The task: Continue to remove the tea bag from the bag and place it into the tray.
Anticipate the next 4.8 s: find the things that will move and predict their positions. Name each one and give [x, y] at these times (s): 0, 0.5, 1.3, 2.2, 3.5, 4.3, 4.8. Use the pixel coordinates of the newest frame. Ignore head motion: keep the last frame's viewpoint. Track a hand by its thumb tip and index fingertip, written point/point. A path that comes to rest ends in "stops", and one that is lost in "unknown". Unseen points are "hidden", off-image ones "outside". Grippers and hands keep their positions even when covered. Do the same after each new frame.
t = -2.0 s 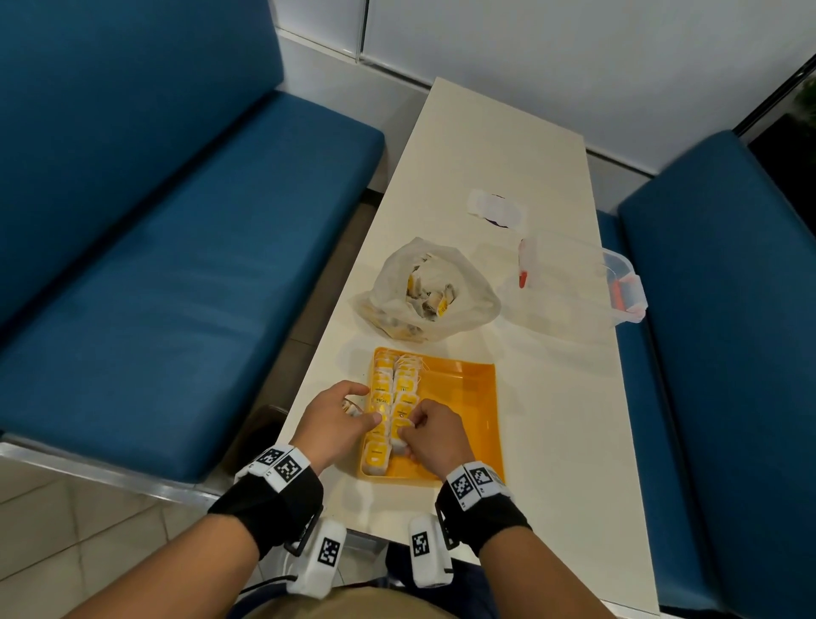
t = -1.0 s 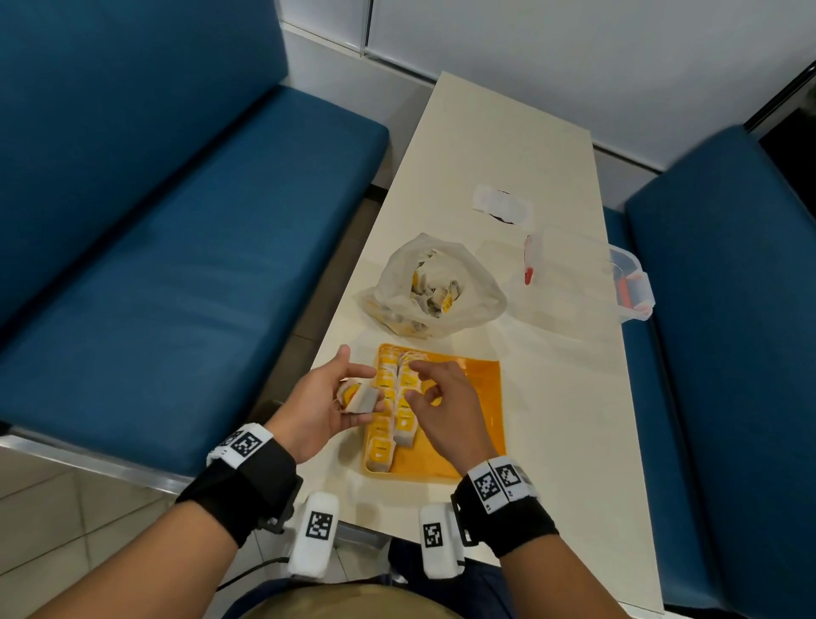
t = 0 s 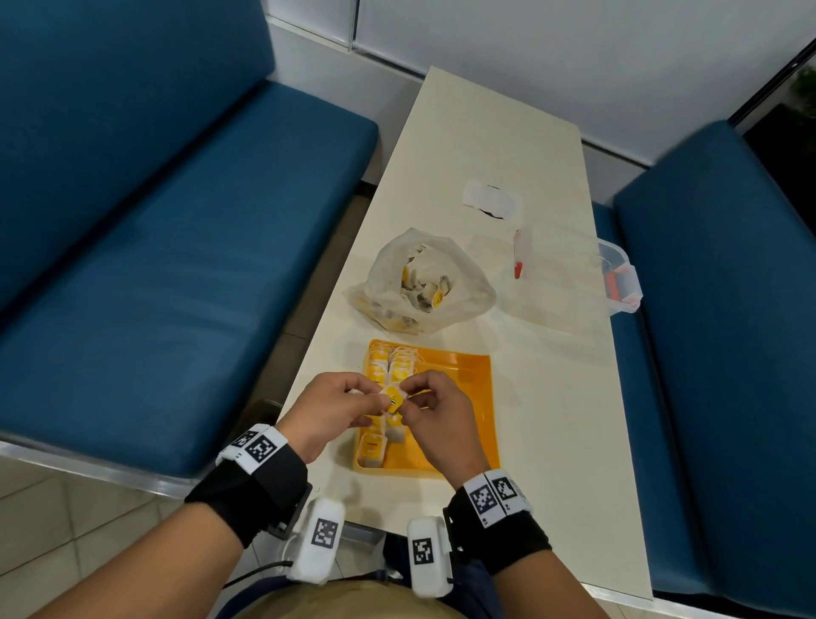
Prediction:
yellow-tagged tea bag: [394, 401] [398, 401] [396, 443] [396, 435] [396, 435] hidden hidden
yellow-tagged tea bag: hidden hidden hidden [353, 389] [410, 407] [397, 447] [398, 441]
left hand: [388, 400]/[383, 397] [402, 411]/[396, 402] [373, 415]/[360, 401] [339, 339]/[371, 361] [378, 409]/[376, 382] [372, 427]/[377, 382] [382, 400]/[377, 367]
right hand: [403, 404]/[401, 386] [406, 397]/[410, 396] [404, 437]/[406, 431] [380, 388]/[382, 374] [420, 397]/[422, 396] [405, 433]/[404, 431] [410, 400]/[425, 393]

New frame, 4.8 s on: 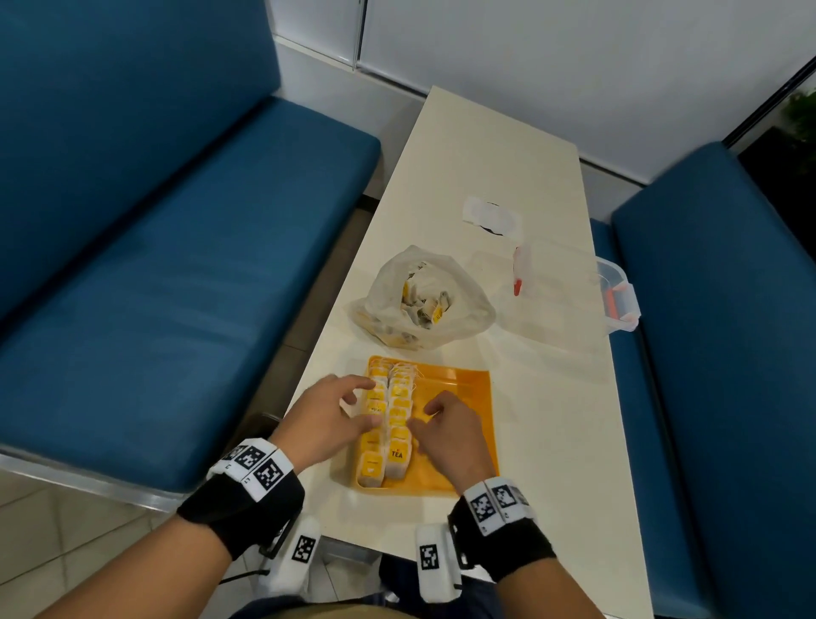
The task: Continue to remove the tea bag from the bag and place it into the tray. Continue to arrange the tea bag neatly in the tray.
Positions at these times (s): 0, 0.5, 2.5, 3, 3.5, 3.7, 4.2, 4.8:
translucent plastic bag: [425, 300] [428, 295] [445, 310] [443, 312] [439, 313] [440, 310] [435, 307] [435, 301]
bunch of tea bags: hidden hidden hidden hidden hidden hidden [434, 258] [396, 290]
left hand: [381, 415]/[377, 382] [371, 294]/[372, 295] unknown
right hand: [410, 417]/[424, 410] [484, 305]/[490, 318] [484, 323]/[484, 328] [482, 321]/[482, 327] [501, 313]/[499, 319] [501, 307]/[499, 313] [500, 307]/[501, 312] [443, 335]/[456, 325]

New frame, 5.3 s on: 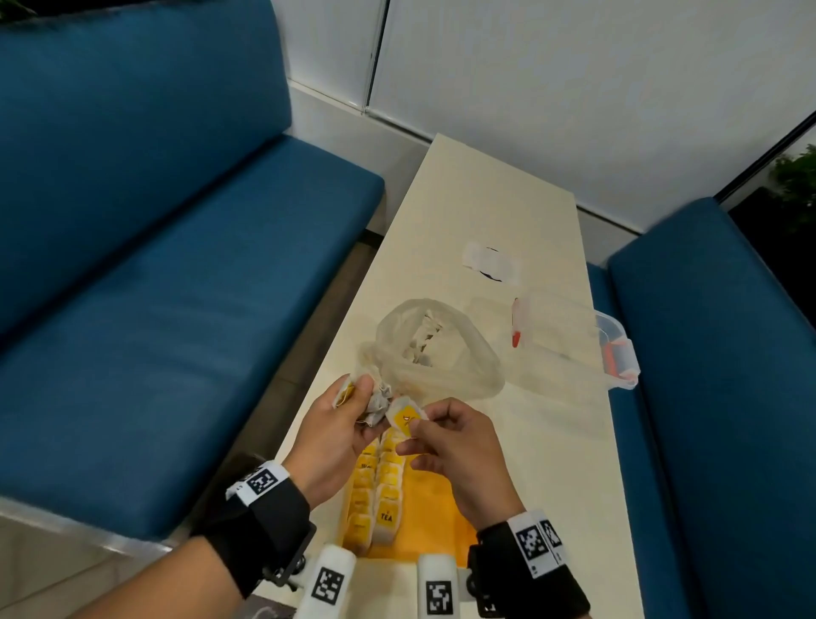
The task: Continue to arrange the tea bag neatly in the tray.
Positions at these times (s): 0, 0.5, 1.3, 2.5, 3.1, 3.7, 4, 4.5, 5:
bunch of tea bags: [367, 398] [339, 419] [349, 440] [362, 462] [363, 462] [363, 460] [362, 459] [356, 451] [364, 440]
yellow-tagged tea bag: [404, 415] [430, 421] [415, 508] [382, 538] [382, 536] [379, 534] [380, 531] stops
left hand: [366, 376]/[388, 379] [341, 398]/[357, 397] [353, 421]/[368, 426] [376, 452]/[381, 447] [377, 451]/[382, 448] [377, 449]/[381, 447] [377, 447]/[382, 445] [364, 432]/[374, 436] [366, 417]/[386, 427]
right hand: [412, 423]/[420, 420] [447, 407]/[444, 402] [417, 514]/[420, 508] [372, 554]/[402, 515] [398, 537]/[402, 536] [388, 536]/[394, 527] [376, 540]/[382, 522] [385, 506]/[387, 492] [387, 459]/[384, 443]

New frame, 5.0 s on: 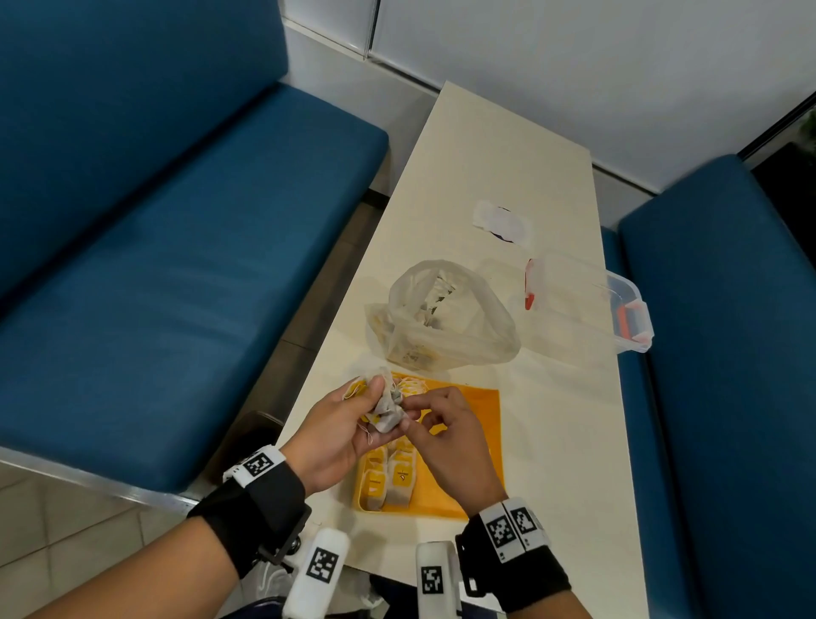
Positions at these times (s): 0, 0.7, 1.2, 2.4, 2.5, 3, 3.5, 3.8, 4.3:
bunch of tea bags: [379, 401] [368, 398] [361, 390] [370, 415] [370, 415] [354, 421] [368, 449] [381, 442] [379, 450]
yellow-tagged tea bag: [390, 411] [402, 417] [402, 421] [394, 496] [391, 497] [378, 503] stops
yellow-tagged tea bag: hidden hidden hidden hidden hidden hidden hidden [380, 426] [405, 398]
left hand: [380, 378]/[400, 388] [376, 378]/[394, 384] [370, 373]/[378, 372] [380, 403]/[388, 403] [379, 401]/[386, 403] [364, 408]/[374, 409] [375, 450]/[396, 446] [396, 448]/[408, 438] [392, 440]/[399, 428]
right hand: [402, 420]/[399, 403] [418, 413]/[415, 412] [404, 426]/[421, 423] [389, 510]/[408, 473] [375, 510]/[404, 468] [395, 465]/[410, 449] [370, 435]/[358, 424] [388, 417]/[379, 412] [427, 397]/[425, 395]

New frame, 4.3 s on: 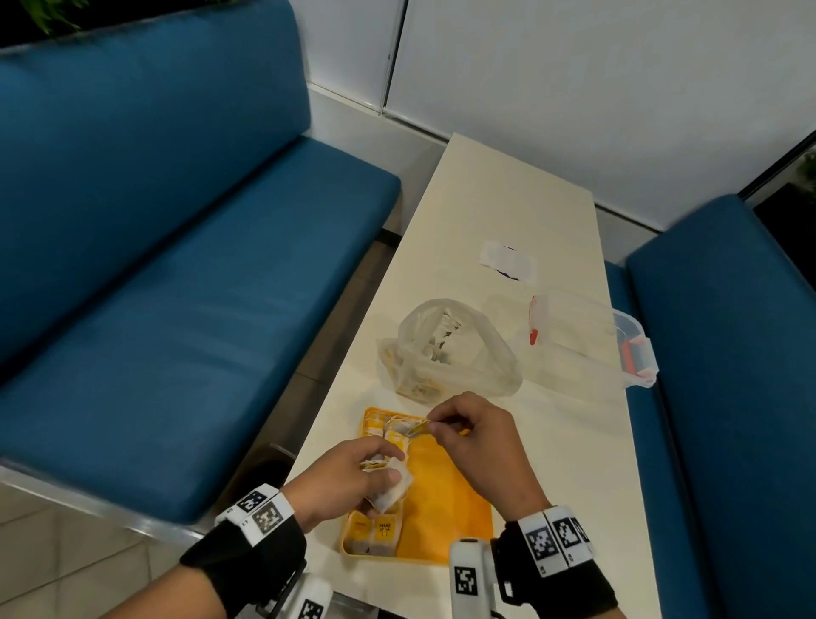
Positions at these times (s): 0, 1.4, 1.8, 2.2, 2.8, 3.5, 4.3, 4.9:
bunch of tea bags: [388, 479] [379, 480] [378, 465] [382, 452] [377, 451] [372, 448] stops
yellow-tagged tea bag: hidden hidden [391, 470] [407, 457] [406, 458] [427, 455] [419, 446] [418, 446]
left hand: [400, 469]/[407, 457] [389, 471]/[397, 459] [396, 457]/[400, 448] [397, 451]/[399, 432] [398, 446]/[402, 439] [393, 454]/[391, 442] stops
right hand: [433, 427]/[431, 424] [429, 416]/[437, 410] [404, 449]/[408, 451] [422, 456]/[416, 433] [412, 463]/[419, 456] [437, 459]/[438, 456] [425, 433]/[423, 433] [425, 445]/[428, 435]

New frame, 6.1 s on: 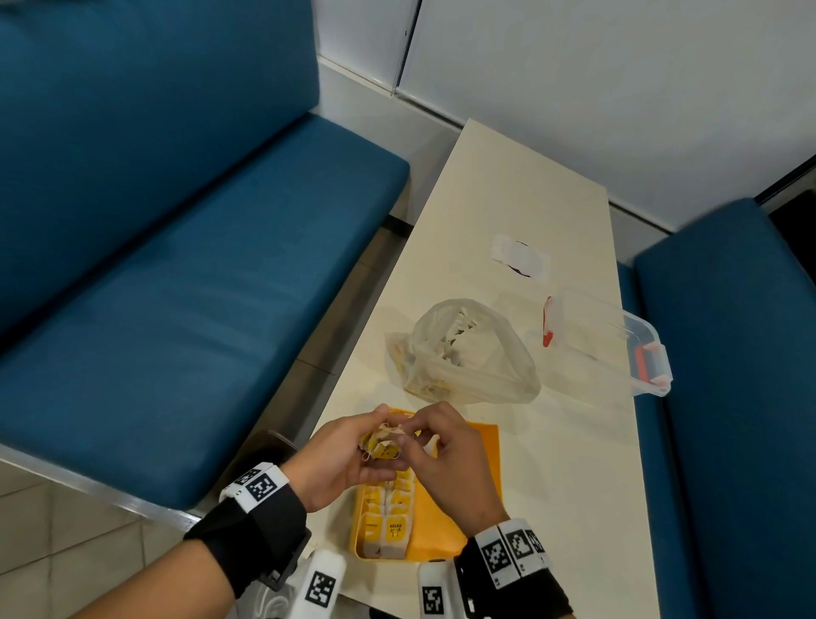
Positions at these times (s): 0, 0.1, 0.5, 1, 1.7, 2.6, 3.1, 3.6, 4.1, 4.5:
yellow-tagged tea bag: [395, 437] [399, 435] [418, 425] [448, 456] [438, 469] [426, 453] stops
yellow-tagged tea bag: hidden hidden hidden hidden hidden hidden [399, 448] [428, 448] [436, 470] [427, 465]
left hand: [387, 408]/[411, 425] [392, 412]/[412, 421] [402, 432]/[407, 420] [398, 434]/[405, 429] [398, 438]/[405, 432] [388, 414]/[404, 433] [392, 411]/[410, 429] [383, 410]/[397, 425] [390, 420]/[399, 430] [388, 420]/[400, 430]
right hand: [399, 437]/[401, 437] [401, 430]/[410, 431] [427, 424]/[439, 435] [449, 443]/[456, 453] [433, 466]/[442, 463] [424, 448]/[430, 445] [408, 457]/[402, 431] [435, 443]/[440, 443] [442, 465]/[447, 464] [427, 457]/[432, 455]

